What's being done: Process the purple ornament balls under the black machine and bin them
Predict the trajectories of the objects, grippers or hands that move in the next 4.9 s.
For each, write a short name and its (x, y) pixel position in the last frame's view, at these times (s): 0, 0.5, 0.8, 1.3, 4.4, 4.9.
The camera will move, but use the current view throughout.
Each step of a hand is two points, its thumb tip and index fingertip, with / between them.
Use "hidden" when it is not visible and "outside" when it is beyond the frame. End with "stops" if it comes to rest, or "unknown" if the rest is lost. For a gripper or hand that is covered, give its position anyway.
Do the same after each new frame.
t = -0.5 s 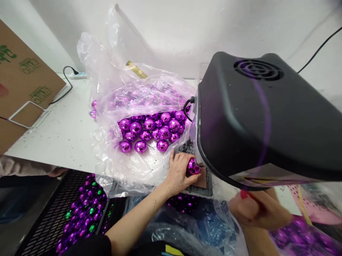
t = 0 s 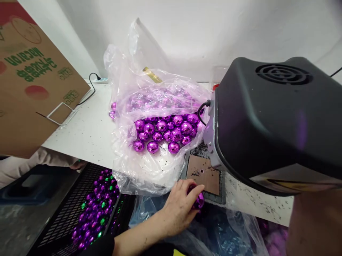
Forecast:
shiny purple ornament ball: hidden hidden (194, 164) (201, 165) (205, 197) hidden
shiny purple ornament ball: (174, 147) (174, 147) (174, 147) (174, 147) (174, 147) (169, 153)
left hand: (200, 214)/(206, 187) (181, 142)/(180, 130) (199, 164)/(197, 160) (205, 170)/(202, 160) (206, 204)/(211, 184) (167, 157)/(170, 145)

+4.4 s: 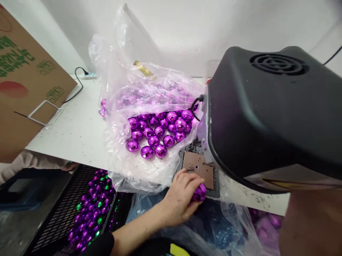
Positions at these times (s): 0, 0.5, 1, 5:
shiny purple ornament ball: (160, 151) (163, 150) (184, 160) hidden
left hand: (201, 198)/(205, 179) (162, 154)/(165, 141) (188, 164)/(185, 155) (172, 156)/(175, 147)

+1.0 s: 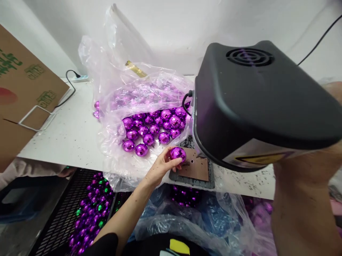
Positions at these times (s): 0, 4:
left hand: (183, 159)/(180, 151) (168, 152)/(170, 143)

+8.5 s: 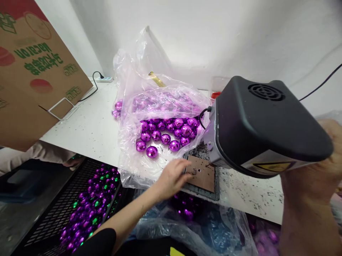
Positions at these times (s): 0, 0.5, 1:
shiny purple ornament ball: (175, 146) (178, 150) (190, 163)
left hand: (191, 175)/(195, 163) (182, 150)/(180, 146) (193, 158)/(192, 159)
right hand: (302, 127)/(294, 139) (304, 126)/(300, 142) (309, 123)/(301, 142)

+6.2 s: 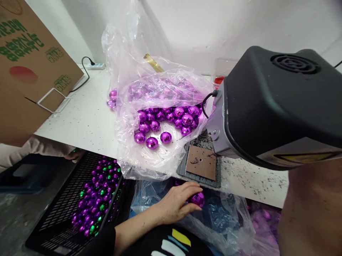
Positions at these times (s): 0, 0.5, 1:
left hand: (201, 211)/(204, 191) (186, 189)/(193, 186) (168, 139)/(171, 127)

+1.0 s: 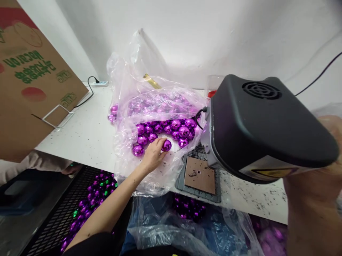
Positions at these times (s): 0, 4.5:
left hand: (167, 150)/(169, 139) (176, 157)/(177, 153)

